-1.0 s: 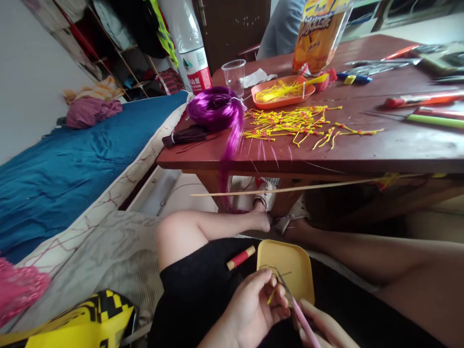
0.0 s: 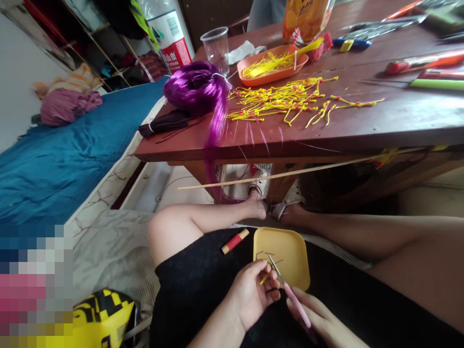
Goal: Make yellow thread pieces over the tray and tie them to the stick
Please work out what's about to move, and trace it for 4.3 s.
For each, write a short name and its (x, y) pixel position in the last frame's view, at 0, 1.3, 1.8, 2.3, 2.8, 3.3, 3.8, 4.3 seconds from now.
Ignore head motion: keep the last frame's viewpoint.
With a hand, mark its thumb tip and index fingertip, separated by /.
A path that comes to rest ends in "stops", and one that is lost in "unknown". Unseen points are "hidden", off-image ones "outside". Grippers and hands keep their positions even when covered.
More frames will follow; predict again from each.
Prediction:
pink-handled scissors: (288, 291) hidden hidden outside stops
red lighter: (442, 74) (442, 74) outside (309, 271) (296, 286) (298, 289) (299, 292) (297, 287)
short yellow thread piece: (265, 278) (267, 270) (269, 274) (270, 290) (274, 294) stops
left hand: (266, 261)/(268, 271) (265, 249)/(270, 259) (267, 245)/(274, 244) (272, 262)/(274, 280) (278, 269)/(277, 290) stops

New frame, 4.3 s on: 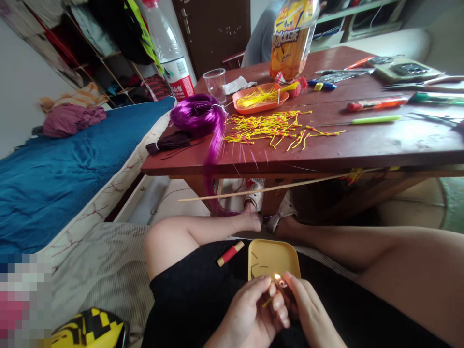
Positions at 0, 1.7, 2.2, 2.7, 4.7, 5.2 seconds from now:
red lighter: (285, 288) hidden (402, 121) (402, 121) hidden hidden
short yellow thread piece: (268, 299) (276, 272) (269, 263) (275, 277) (190, 209) (220, 218)
left hand: (273, 276)/(272, 295) (260, 268)/(263, 287) (254, 264)/(257, 281) (254, 262)/(269, 280) (190, 212)/(187, 216) (221, 221)/(219, 224)

